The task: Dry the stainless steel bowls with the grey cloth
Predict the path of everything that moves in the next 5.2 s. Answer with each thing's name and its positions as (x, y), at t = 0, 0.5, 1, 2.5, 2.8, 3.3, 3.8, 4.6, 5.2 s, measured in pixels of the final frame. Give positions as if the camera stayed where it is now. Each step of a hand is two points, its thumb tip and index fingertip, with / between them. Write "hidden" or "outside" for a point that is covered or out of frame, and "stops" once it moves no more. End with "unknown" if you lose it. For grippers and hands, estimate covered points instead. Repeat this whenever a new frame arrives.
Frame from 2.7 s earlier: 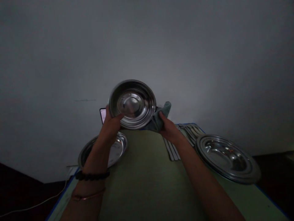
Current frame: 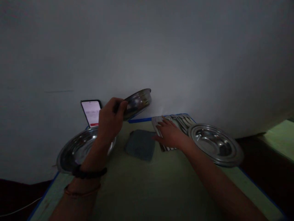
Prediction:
stainless steel bowl: (136, 104) (167, 119) (172, 117) (174, 131) (169, 131) hidden hidden hidden hidden
grey cloth: (141, 145) (141, 145) (141, 145) (141, 145) (141, 145) (141, 145) (141, 145) (141, 145) (139, 152)
stack of stainless steel bowls: (215, 145) (215, 145) (215, 145) (179, 116) (173, 118) (184, 128) (219, 141) (213, 148) (213, 148)
left hand: (126, 103)/(125, 107) (160, 129)/(165, 128) unknown
right hand: (152, 139)/(154, 129) (195, 116)/(189, 124) (191, 119)/(189, 127) (187, 107)/(186, 103) (183, 107)/(182, 107) (187, 121)/(185, 118) (216, 133)/(216, 130) (142, 139)/(142, 132) (130, 148)/(131, 142)

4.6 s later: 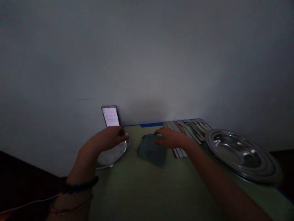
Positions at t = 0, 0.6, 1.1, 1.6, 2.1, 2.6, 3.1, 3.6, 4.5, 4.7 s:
grey cloth: (152, 150) (150, 153) (149, 155) (151, 152) (174, 109) (156, 115) (144, 121) (154, 117) (156, 108) (157, 105)
stainless steel bowl: (112, 152) (112, 142) (102, 138) (122, 125) (131, 124) (137, 122) (137, 119) (133, 116) (141, 128) (142, 130)
left hand: (132, 137)/(128, 139) (111, 156)/(113, 158) (106, 141)/(106, 144) (113, 135)/(113, 127) (105, 113)/(111, 117) (120, 110)/(123, 118) (120, 109)/(124, 118) (116, 106)/(120, 116) (134, 112)/(139, 110) (131, 116)/(135, 119)
right hand: (155, 141)/(155, 134) (144, 148)/(144, 144) (144, 148)/(144, 145) (155, 145)/(156, 138) (176, 100)/(175, 100) (164, 97)/(153, 104) (149, 108)/(152, 111) (162, 114)/(161, 106) (157, 115)/(160, 107) (159, 108)/(159, 102)

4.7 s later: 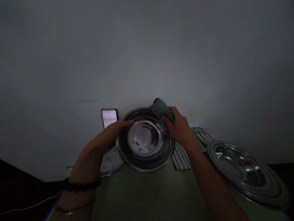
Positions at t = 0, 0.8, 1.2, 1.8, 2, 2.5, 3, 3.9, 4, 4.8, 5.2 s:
grey cloth: (162, 112) (161, 128) (164, 131) (167, 131) (161, 128) (156, 133) (159, 134) (156, 131) (155, 131) (160, 130) (159, 124)
stainless steel bowl: (146, 139) (144, 146) (144, 148) (142, 147) (143, 146) (142, 145) (137, 134) (142, 137) (143, 137) (144, 141) (145, 142)
left hand: (135, 123)/(138, 127) (137, 122)/(141, 129) (139, 124)/(144, 127) (136, 123)/(142, 127) (136, 124)/(141, 128) (135, 124)/(139, 129) (128, 117)/(133, 123) (133, 119)/(139, 124) (135, 119)/(140, 123) (138, 123)/(144, 118) (141, 119)/(148, 115)
right hand: (164, 116)/(164, 110) (160, 123)/(159, 117) (165, 123)/(164, 118) (167, 122)/(171, 123) (167, 118)/(165, 116) (164, 119)/(164, 119) (168, 131)/(167, 124) (164, 119)/(164, 114) (154, 126)/(158, 119) (155, 126)/(160, 126) (155, 121)/(160, 124)

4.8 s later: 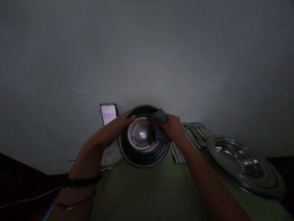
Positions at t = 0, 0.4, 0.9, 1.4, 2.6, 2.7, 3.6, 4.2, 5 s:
grey cloth: (160, 125) (159, 119) (165, 118) (149, 123) (155, 116) (151, 119) (160, 115) (159, 115) (158, 120)
stainless steel bowl: (144, 136) (145, 137) (150, 134) (145, 134) (143, 128) (143, 130) (142, 131) (139, 129) (141, 143)
left hand: (138, 117)/(144, 112) (141, 113)/(147, 109) (141, 121)/(137, 127) (135, 128)/(136, 127) (135, 124)/(135, 114) (138, 126)/(141, 118) (136, 116)/(141, 117) (134, 113)/(138, 115) (138, 113)/(139, 114)
right hand: (154, 121)/(160, 121) (155, 116)/(160, 119) (162, 119)/(163, 119) (159, 124)/(146, 116) (160, 120)/(152, 110) (158, 123)/(148, 113) (155, 115)/(158, 105) (153, 113)/(156, 113) (151, 120)/(153, 115)

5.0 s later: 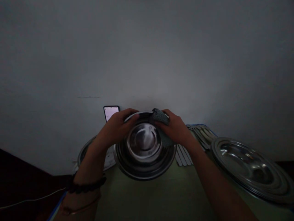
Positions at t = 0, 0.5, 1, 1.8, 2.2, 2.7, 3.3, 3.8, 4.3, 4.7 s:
grey cloth: (161, 122) (159, 126) (165, 126) (162, 125) (154, 124) (163, 124) (164, 122) (162, 124) (163, 127) (156, 124)
stainless steel bowl: (144, 145) (138, 121) (144, 139) (142, 131) (145, 149) (143, 125) (141, 117) (146, 141) (141, 128) (142, 148)
left hand: (141, 115)/(142, 116) (120, 101)/(120, 99) (138, 120)/(135, 122) (129, 113)/(128, 116) (145, 125)/(143, 128) (130, 111)/(130, 110) (127, 104)/(126, 97) (144, 120)/(149, 118) (133, 113)/(135, 106) (146, 124)/(151, 124)
right hand: (155, 122)/(156, 116) (159, 115)/(160, 123) (160, 119)/(163, 123) (160, 118)/(163, 121) (153, 127)/(153, 126) (162, 116)/(164, 120) (161, 112)/(164, 122) (156, 120)/(161, 124) (159, 120)/(162, 127) (153, 127)/(154, 129)

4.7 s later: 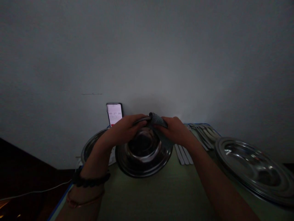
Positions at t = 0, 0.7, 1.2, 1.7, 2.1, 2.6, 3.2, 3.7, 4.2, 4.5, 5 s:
grey cloth: (158, 123) (164, 127) (164, 124) (162, 124) (165, 127) (162, 125) (168, 127) (166, 126) (165, 128) (163, 127) (166, 128)
stainless steel bowl: (144, 147) (143, 141) (141, 125) (144, 142) (141, 125) (144, 142) (145, 134) (143, 125) (144, 143) (143, 136) (144, 136)
left hand: (148, 122)/(153, 123) (146, 120)/(150, 117) (132, 106)/(135, 102) (148, 116)/(152, 116) (132, 103)/(134, 101) (148, 117)/(150, 117) (145, 116)/(144, 112) (135, 105)/(136, 102) (145, 120)/(149, 120) (141, 114)/(144, 113) (143, 119)/(143, 121)
right hand: (155, 126)/(156, 128) (160, 124)/(162, 127) (160, 118)/(164, 124) (158, 123)/(160, 126) (161, 119)/(165, 128) (158, 123)/(160, 126) (162, 122)/(165, 127) (161, 119)/(166, 128) (159, 125)/(160, 127) (159, 121)/(162, 128) (162, 124)/(162, 126)

